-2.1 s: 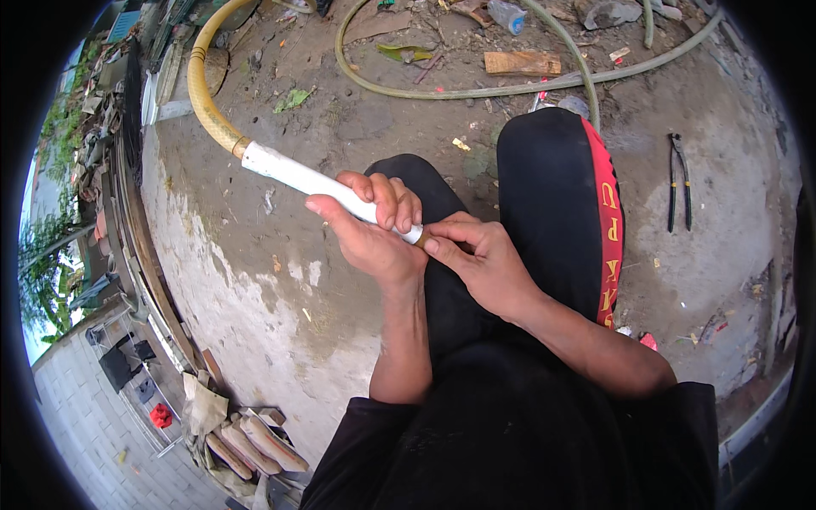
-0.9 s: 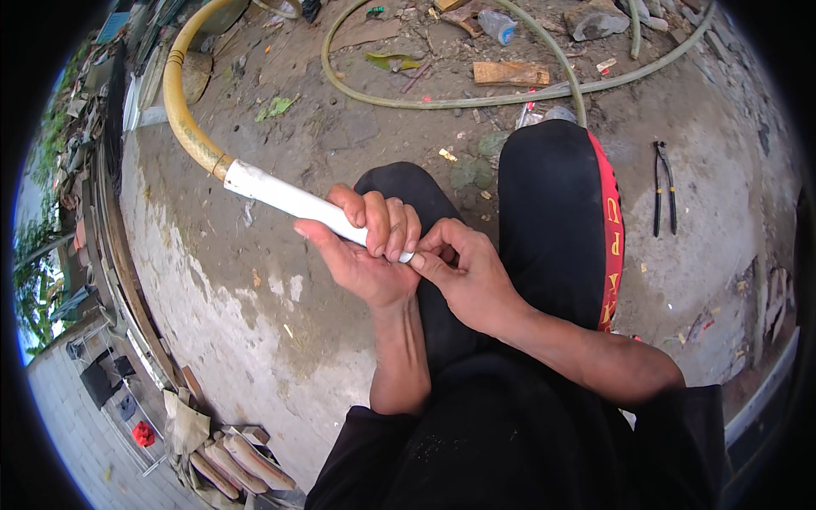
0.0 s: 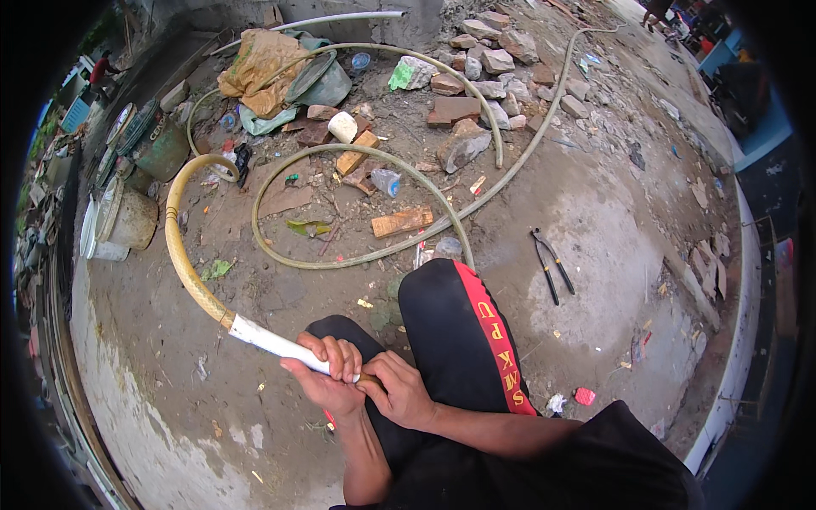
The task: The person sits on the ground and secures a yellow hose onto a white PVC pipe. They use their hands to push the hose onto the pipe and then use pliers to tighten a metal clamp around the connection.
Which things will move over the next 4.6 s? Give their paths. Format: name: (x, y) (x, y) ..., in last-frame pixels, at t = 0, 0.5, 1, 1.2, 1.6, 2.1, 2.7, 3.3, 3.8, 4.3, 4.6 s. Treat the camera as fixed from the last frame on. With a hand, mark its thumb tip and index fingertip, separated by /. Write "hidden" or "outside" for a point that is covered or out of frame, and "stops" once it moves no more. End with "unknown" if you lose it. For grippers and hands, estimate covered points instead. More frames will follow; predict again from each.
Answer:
white PVC pipe: (293, 352) (308, 338) (301, 353) (297, 352) (276, 350) (278, 294) (274, 326) (265, 363) (186, 262) (395, 414) (432, 436)
yellow hose: (173, 236) (191, 212) (181, 230) (173, 237) (150, 233) (178, 207) (128, 250) (68, 250) (83, 177) (232, 439) (268, 441)
greenish braided hose: (453, 217) (475, 224) (479, 238) (475, 235) (472, 222) (363, 353) (380, 355) (424, 381) (304, 285) (609, 261) (497, 414)
left hand: (275, 361)/(321, 356) (288, 344)/(325, 342) (281, 357)/(326, 363) (277, 359)/(324, 363) (257, 357)/(303, 353) (195, 264)/(242, 242) (180, 275)/(207, 306) (164, 302)/(212, 354) (223, 332)/(160, 286) (419, 405)/(398, 390) (459, 453)/(438, 457)
right hand: (361, 381)/(368, 372) (372, 374)/(379, 366) (377, 396)/(377, 385) (373, 394)/(372, 384) (352, 384)/(358, 373) (358, 358)/(365, 343) (384, 365)/(399, 377) (400, 394)/(405, 394) (323, 337)/(343, 290) (500, 392)/(479, 362) (509, 420)/(509, 395)

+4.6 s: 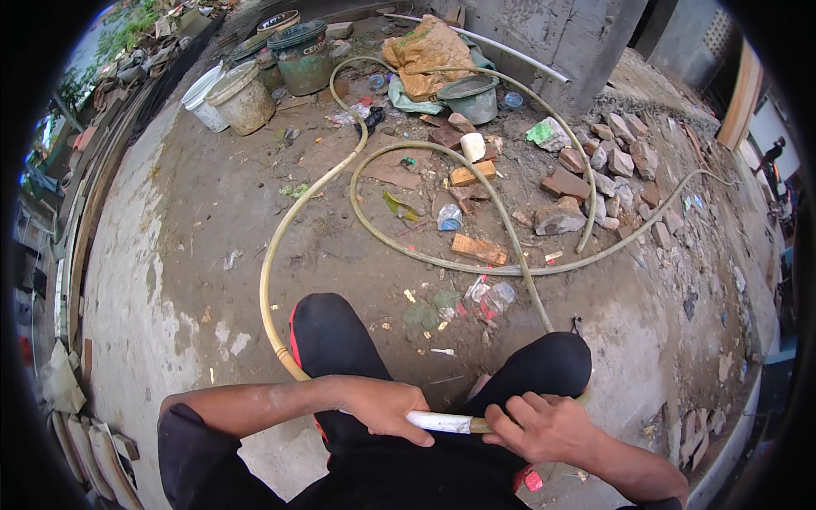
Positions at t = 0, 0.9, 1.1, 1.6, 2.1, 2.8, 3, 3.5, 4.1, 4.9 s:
white PVC pipe: (414, 419) (391, 377) (386, 375) (396, 404) (385, 391) (386, 268) (387, 266) (427, 335) (394, 285) (397, 259)
yellow hose: (274, 342) (244, 318) (247, 321) (249, 322) (233, 322) (254, 146) (278, 127) (280, 154) (296, 144) (325, 170)
greenish braided hose: (482, 426) (466, 273) (442, 369) (456, 401) (434, 377) (464, 243) (465, 242) (466, 258) (480, 277) (479, 358)
left hand: (429, 445)/(406, 441) (390, 377)/(384, 373) (398, 384)/(378, 383) (390, 408)/(383, 408) (374, 392)/(371, 387) (214, 275)/(251, 245) (243, 203)/(303, 176) (263, 162)/(307, 182) (278, 172)/(335, 182) (350, 177)/(373, 223)
right hand: (488, 437)/(501, 415) (421, 373)/(448, 382) (438, 379)/(445, 355) (450, 415)/(480, 398) (416, 388)/(449, 378) (446, 321)/(444, 334) (441, 328)/(436, 342) (403, 350)/(426, 326) (387, 288)/(396, 310) (467, 380)/(485, 363)

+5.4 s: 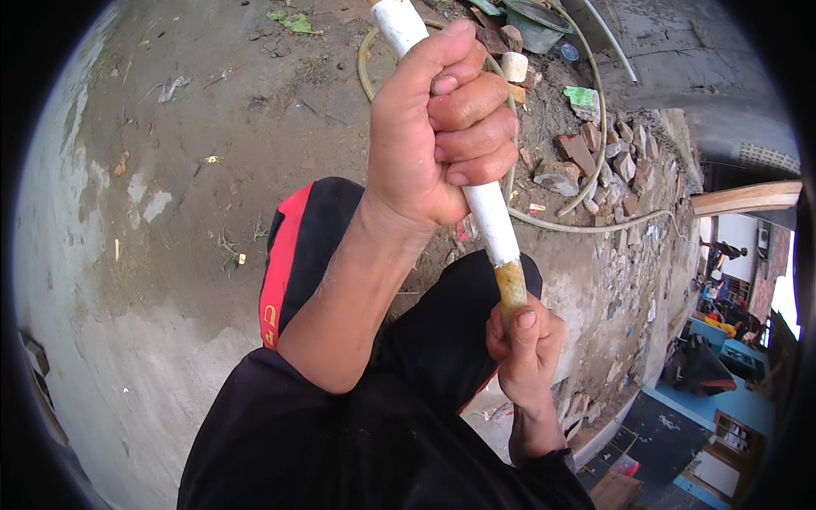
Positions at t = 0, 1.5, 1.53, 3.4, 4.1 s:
white PVC pipe: (462, 134) (405, 163) (394, 167) outside (411, 188)
yellow hose: hidden outside outside hidden (339, 11)
greenish braided hose: (513, 288) (560, 352) (556, 353) (665, 191) (486, 271)
left hand: (432, 30)/(430, 88) (347, 48)/(390, 84) (328, 56)/(373, 91) (616, 38)/(553, 20) (405, 200)/(412, 184)
right hand: (510, 305)/(489, 329) (481, 278)/(510, 253) (470, 282)/(498, 259) unknown

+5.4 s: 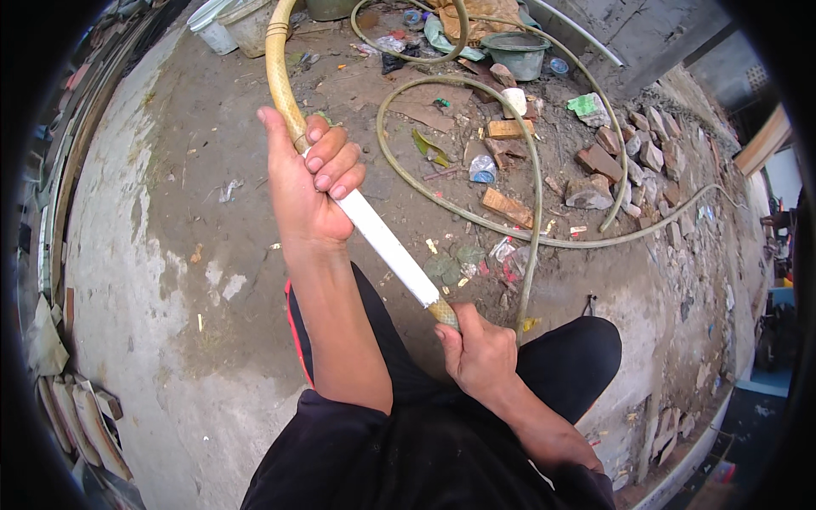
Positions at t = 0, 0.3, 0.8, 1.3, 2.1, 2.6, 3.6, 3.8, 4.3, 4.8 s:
white PVC pipe: (370, 224) (371, 236) (271, 179) (236, 195) (221, 217) (298, 168) (556, 314) (483, 290) (561, 313) (486, 363)
yellow hose: (277, 45) (292, 42) (209, 62) (166, 126) (161, 130) (197, 93) (344, 228) (396, 188) (339, 197) (349, 177)
greenish braided hose: (445, 315) (439, 332) (350, 245) (335, 221) (326, 251) (402, 211) (631, 263) (571, 167) (615, 313) (625, 359)
thin metal wire: hidden hidden hidden hidden hidden hidden hidden hidden (690, 257) (480, 392)
left hand: (267, 108)/(309, 133) (281, 121)/(317, 151) (238, 150)/(259, 136) (198, 191)/(213, 171) (187, 212)/(203, 189) (253, 158)/(283, 149) (589, 306)/(581, 297) (537, 210)/(541, 230) (583, 327)/(577, 305) (495, 383)/(473, 373)
right hand: (438, 326)/(455, 316) (429, 340)/(443, 339) (348, 258)/(368, 252) (386, 109)/(389, 104) (390, 51)/(387, 54) (530, 158)/(521, 186) (680, 176)/(684, 176) (637, 119)/(638, 115) (639, 289)/(644, 284) (543, 387)/(557, 372)

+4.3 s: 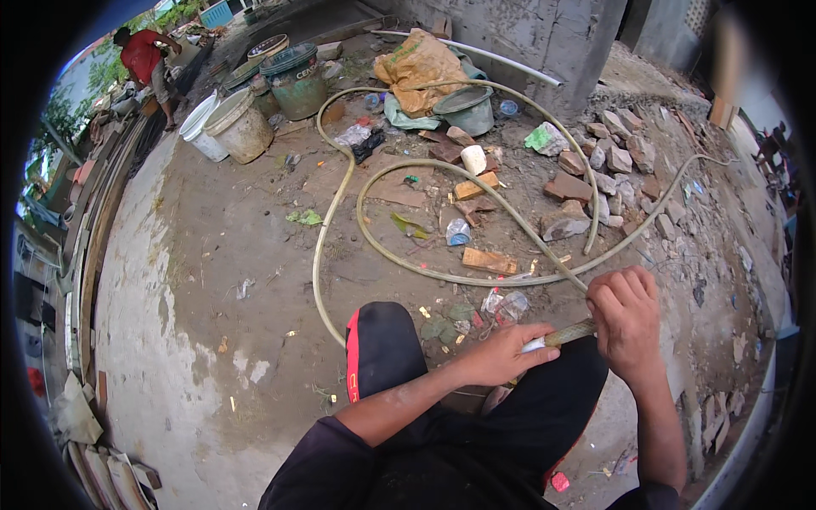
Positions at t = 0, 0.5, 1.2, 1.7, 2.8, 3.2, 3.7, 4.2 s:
white PVC pipe: (530, 346) (479, 405) (453, 374) (451, 269) (434, 199) (450, 202) (454, 178) (454, 176)
yellow hose: (319, 287) (328, 269) (293, 245) (279, 224) (296, 212) (305, 202) (292, 205) (301, 203)
greenish braided hose: (571, 333) (610, 372) (586, 348) (548, 212) (571, 151) (573, 167) (553, 159) (559, 165)
thin metal wire: (637, 252) (459, 428) (424, 390) (388, 250) (493, 207) (488, 177) (468, 177) (464, 176)
left hand: (552, 354)/(547, 334) (490, 422)/(470, 416) (447, 376)/(446, 376) (463, 274)/(457, 275) (441, 170)/(448, 173) (464, 181)/(471, 163) (457, 180)/(460, 159) (456, 179)/(459, 163)
right hand: (592, 303)/(593, 297) (525, 416)/(537, 400) (482, 376)/(503, 366) (456, 232)/(477, 224) (531, 216)/(520, 208) (495, 183)/(484, 177) (477, 179)/(471, 179) (483, 180)/(476, 178)

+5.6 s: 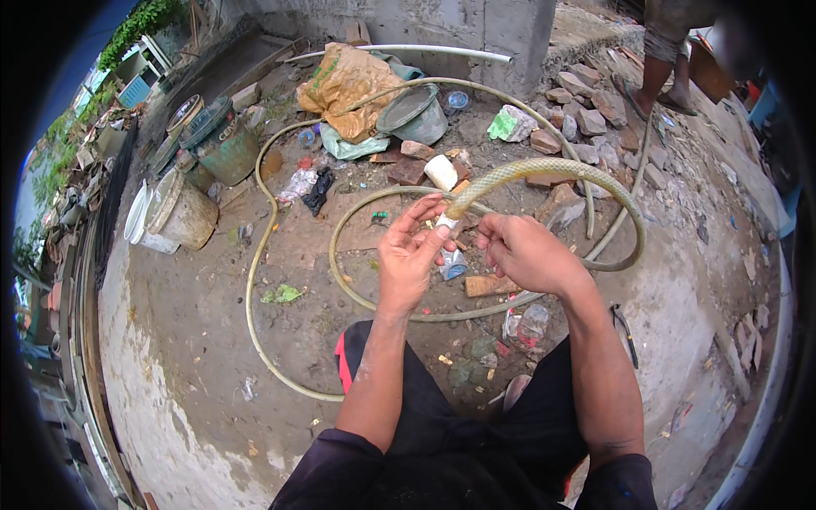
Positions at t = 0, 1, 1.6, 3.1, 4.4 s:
white PVC pipe: (441, 227) (443, 231) (441, 261) (410, 304) (397, 224)
yellow hose: (261, 354) (265, 351) (265, 359) (247, 354) (274, 338)
greenish braided hose: (548, 166) (546, 167) (544, 181) (512, 203) (541, 145)
thin metal wire: (462, 226) (461, 220) (481, 224) (468, 216) (408, 213)
left hand: (448, 230)/(434, 195) (454, 225)/(450, 197) (473, 227)/(473, 203) (470, 242)/(468, 222) (405, 218)/(392, 202)
right hand: (490, 243)/(485, 241) (483, 226)/(478, 225) (502, 244)/(506, 245) (469, 209)/(482, 191) (450, 229)/(453, 222)

